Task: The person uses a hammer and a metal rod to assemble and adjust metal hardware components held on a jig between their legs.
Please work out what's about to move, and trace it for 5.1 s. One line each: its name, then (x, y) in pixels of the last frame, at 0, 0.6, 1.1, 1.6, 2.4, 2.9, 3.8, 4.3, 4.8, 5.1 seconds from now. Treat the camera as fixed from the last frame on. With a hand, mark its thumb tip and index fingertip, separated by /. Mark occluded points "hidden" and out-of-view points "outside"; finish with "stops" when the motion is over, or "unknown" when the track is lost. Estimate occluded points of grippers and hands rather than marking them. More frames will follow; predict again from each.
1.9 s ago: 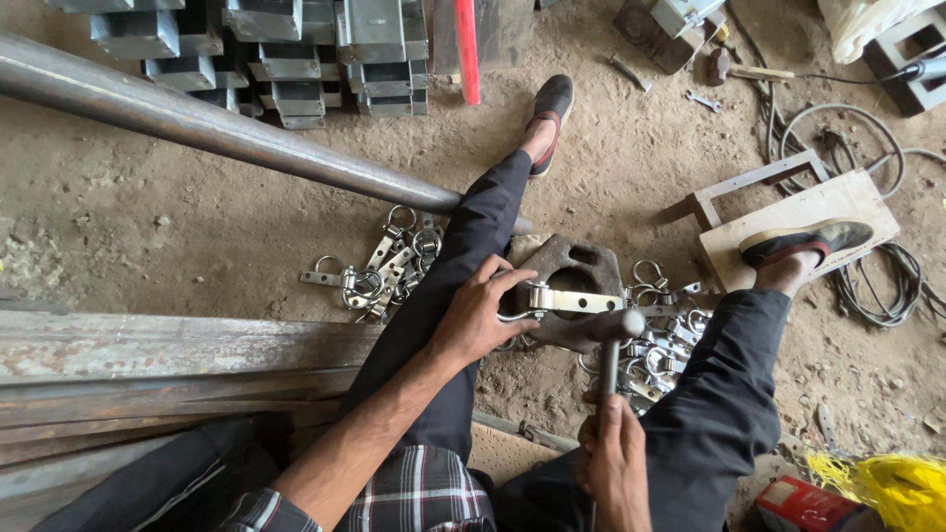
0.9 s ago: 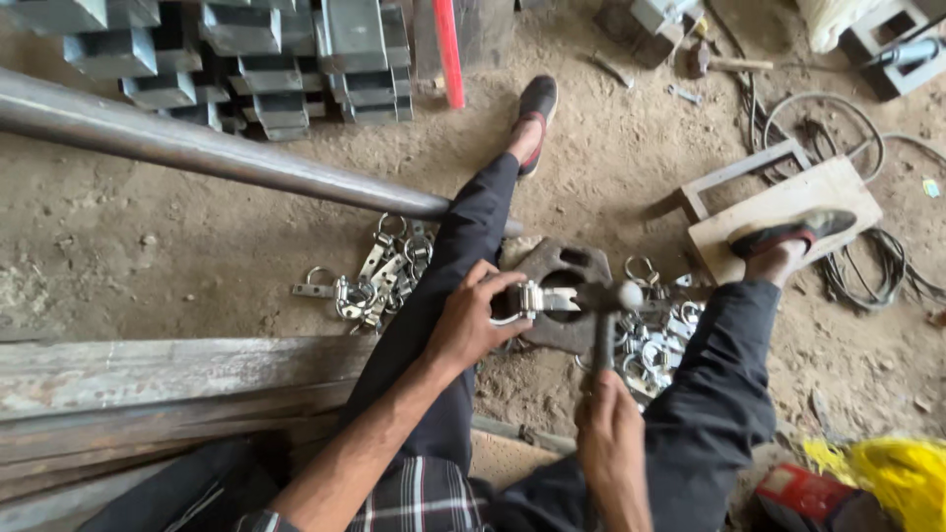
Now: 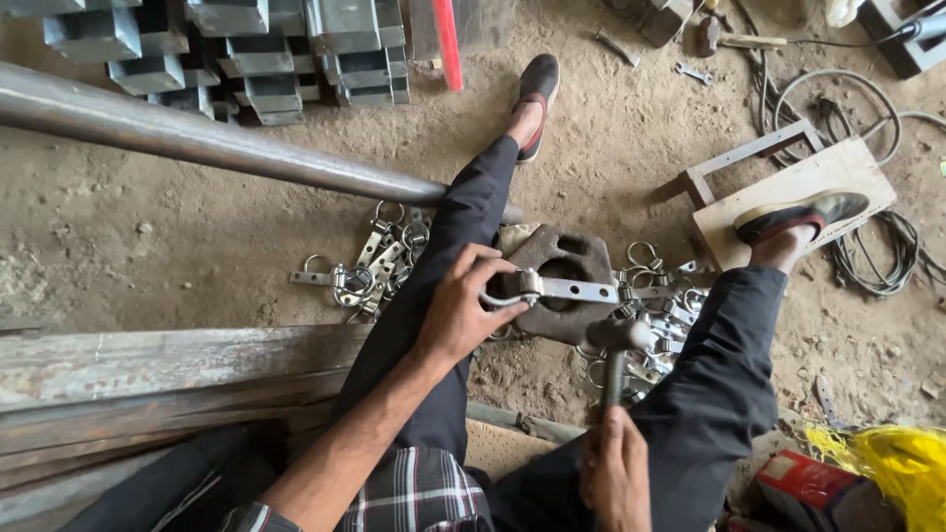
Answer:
steel-handled hammer: (613, 378) (600, 382) (600, 370) (659, 328) (588, 324) (559, 327) (554, 328) (579, 329) stops
metal strap with ring shackle: (556, 288) (550, 284) (550, 290) (543, 285) (539, 284) (527, 282) (346, 313) stops
left hand: (525, 309)/(509, 271) (530, 293)/(493, 292) (525, 312)/(505, 259) (521, 307)/(498, 256) (520, 304)/(496, 254) (510, 314)/(497, 259) (509, 274)/(494, 232) (490, 127)/(483, 125) (466, 126)/(468, 125) (528, 168)/(528, 171)
right hand: (616, 411)/(589, 425) (603, 410)/(578, 426) (606, 401)/(580, 418) (636, 369)/(607, 382) (582, 349)/(563, 371) (568, 356)/(548, 375) (556, 355)/(547, 353) (487, 412)/(502, 357) (561, 413)/(549, 380) (698, 345)/(681, 319)

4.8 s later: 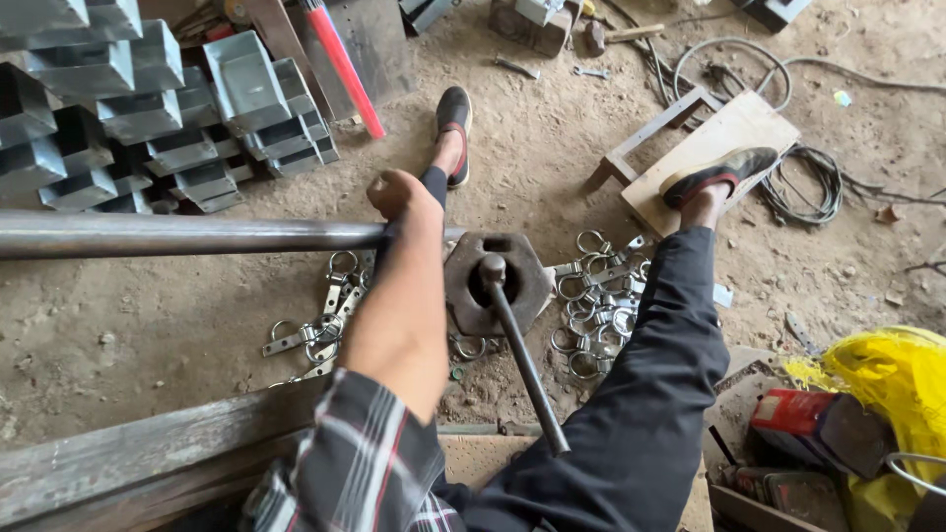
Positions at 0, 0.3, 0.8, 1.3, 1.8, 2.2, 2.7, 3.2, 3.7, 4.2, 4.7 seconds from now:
left hand: (394, 167)/(396, 166) (448, 194)/(450, 196) (431, 339)/(414, 276) (431, 333)/(410, 277) (480, 287)/(450, 265) (473, 277)/(451, 270) (472, 275)/(452, 266) (473, 282)/(451, 273) (476, 285)/(451, 275) (476, 273)/(452, 261) (472, 278)/(452, 263)
right hand: (502, 409)/(489, 382) (629, 314)/(611, 295) (567, 289)/(574, 283) (564, 303)/(576, 302) (583, 286)/(588, 312) (565, 288)/(548, 296) (573, 265)/(557, 284) (594, 266)/(576, 272) (596, 260)/(578, 272) (636, 266)/(630, 275) (613, 254)/(591, 254)

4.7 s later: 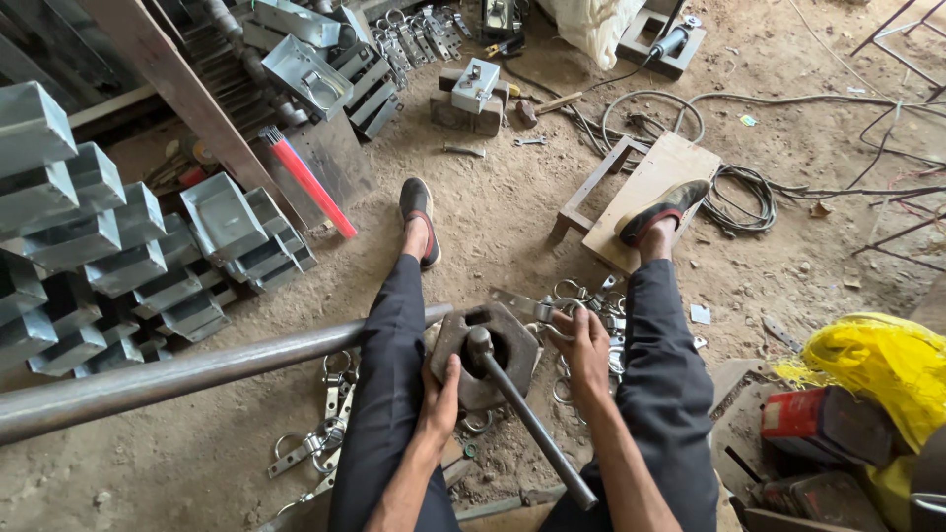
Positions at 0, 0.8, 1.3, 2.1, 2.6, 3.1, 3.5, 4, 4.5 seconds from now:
steel-handled hammer: (520, 403) (520, 403) (520, 403) (555, 370) (598, 384) (538, 404) (637, 379) (564, 381) (573, 390)
metal strap with ring shackle: (532, 309) (545, 313) (468, 365) (468, 373) (481, 385) stops
left hand: (453, 357)/(433, 344) (452, 347)/(434, 335) (439, 387)/(463, 350) (468, 428)/(449, 386) (476, 435)/(442, 379) (464, 425)/(445, 401) stops
right hand: (582, 311)/(562, 314) (579, 303)/(564, 307) (566, 401)/(569, 346) (575, 425)/(560, 426) (602, 461)/(592, 435) (568, 456)/(565, 454) (625, 457)/(611, 449) (587, 437)/(591, 443) (590, 458)/(584, 455)

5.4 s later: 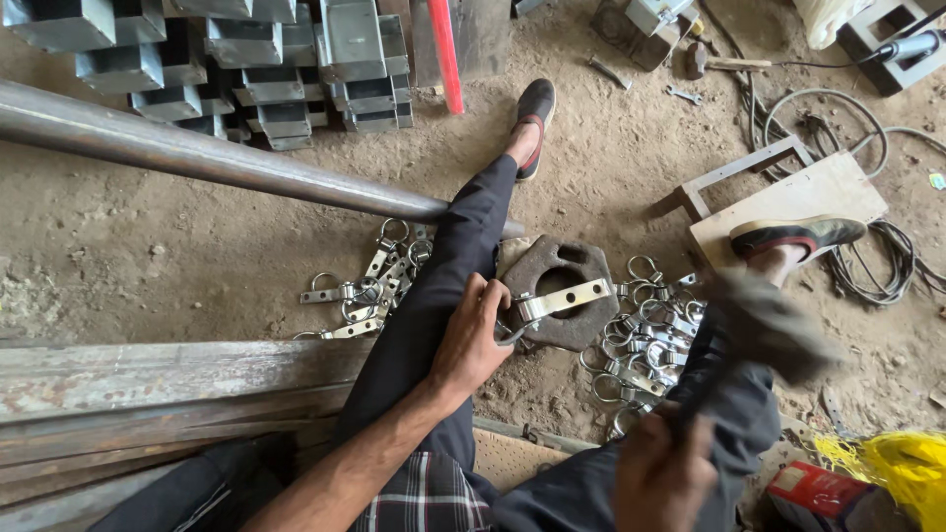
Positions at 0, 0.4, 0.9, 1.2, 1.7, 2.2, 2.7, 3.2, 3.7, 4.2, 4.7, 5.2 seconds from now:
steel-handled hammer: (720, 369) (675, 354) (662, 371) (652, 372) (647, 362) (645, 361) (664, 367) (666, 364) (665, 362) (660, 364) stops
left hand: (512, 338)/(503, 305) (516, 335)/(509, 302) (537, 320)/(510, 305) (500, 289)/(492, 279) (519, 318)/(503, 263) (509, 295)/(495, 299) (512, 296)/(498, 296) (526, 299)/(515, 294) (556, 292)/(547, 288) (551, 299)/(540, 286) (531, 325)/(519, 299) (522, 309)/(513, 305)
right hand: (659, 416)/(660, 408) (645, 414)/(625, 423) (652, 429)/(621, 431) (653, 430)/(617, 431) (630, 423)/(613, 422) (632, 420)/(614, 416) (645, 422)/(620, 419) (646, 419)/(621, 416) (646, 417)/(619, 414) stops

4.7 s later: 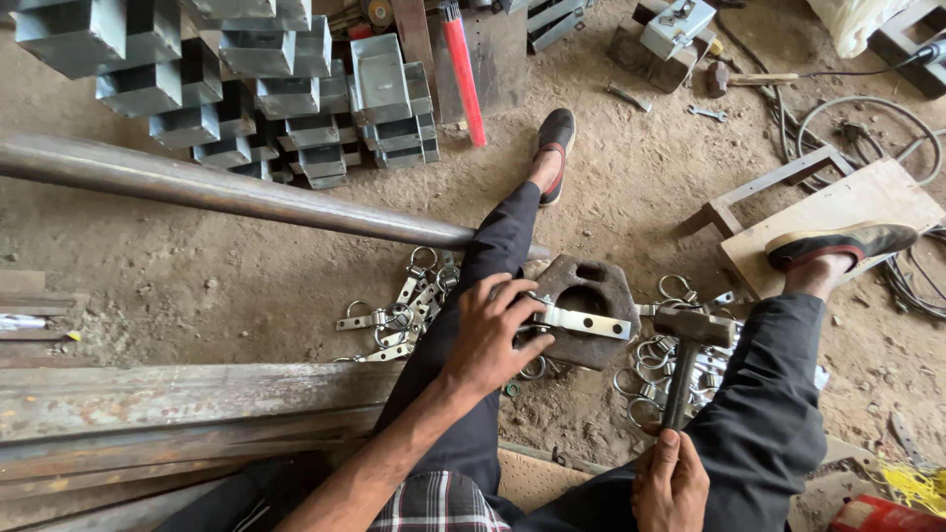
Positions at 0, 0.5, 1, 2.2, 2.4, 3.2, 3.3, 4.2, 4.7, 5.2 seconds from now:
steel-handled hammer: (681, 377) (682, 374) (655, 370) (622, 364) (633, 366) (628, 385) (624, 385) (618, 386) (633, 388) (626, 376)
left hand: (552, 340)/(539, 315) (542, 325)/(533, 322) (554, 333)/(546, 327) (543, 319)/(536, 313) (544, 319)/(538, 310) (555, 314)/(549, 306) (555, 312)/(549, 304) (542, 318)/(545, 312) stops
right hand: (671, 431)/(646, 431) (668, 427)/(642, 429) (648, 426)/(626, 427) (618, 421)/(638, 418) (627, 423)/(637, 427) (627, 442)/(633, 441) (624, 446)/(633, 439) (615, 443)/(628, 434) (621, 441)/(628, 433) (626, 431)/(632, 430)

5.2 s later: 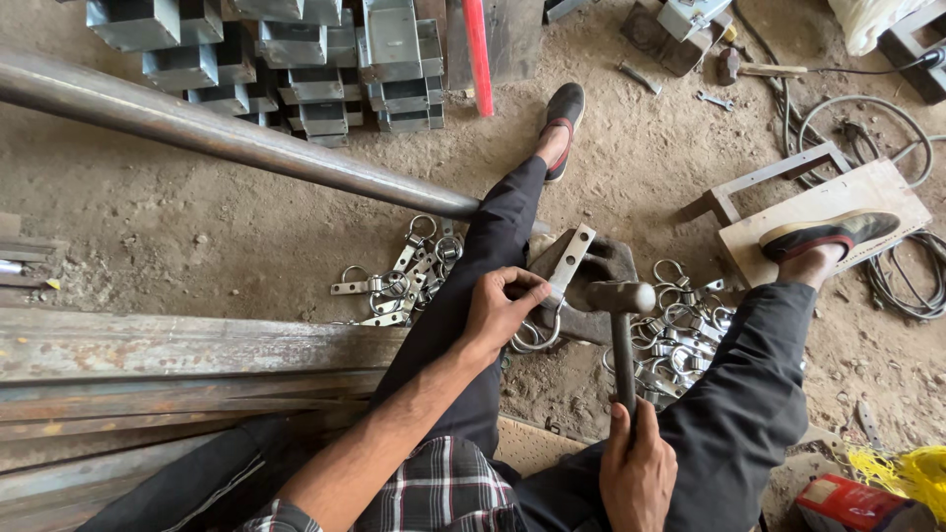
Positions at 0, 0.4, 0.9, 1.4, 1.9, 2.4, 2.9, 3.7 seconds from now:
steel-handled hammer: (622, 352) (608, 353) (617, 355) (600, 352) (615, 349) (632, 349) stops
metal strap with ring shackle: (560, 281) (562, 282) (561, 280) (558, 281) (567, 283) (573, 274) stops
left hand: (547, 290)/(544, 287) (550, 292)/(546, 287) (550, 296)/(548, 292) (551, 295)/(549, 288) (563, 302)/(558, 298) (567, 304)/(560, 297) (563, 292)/(557, 291) (577, 301)/(570, 292)

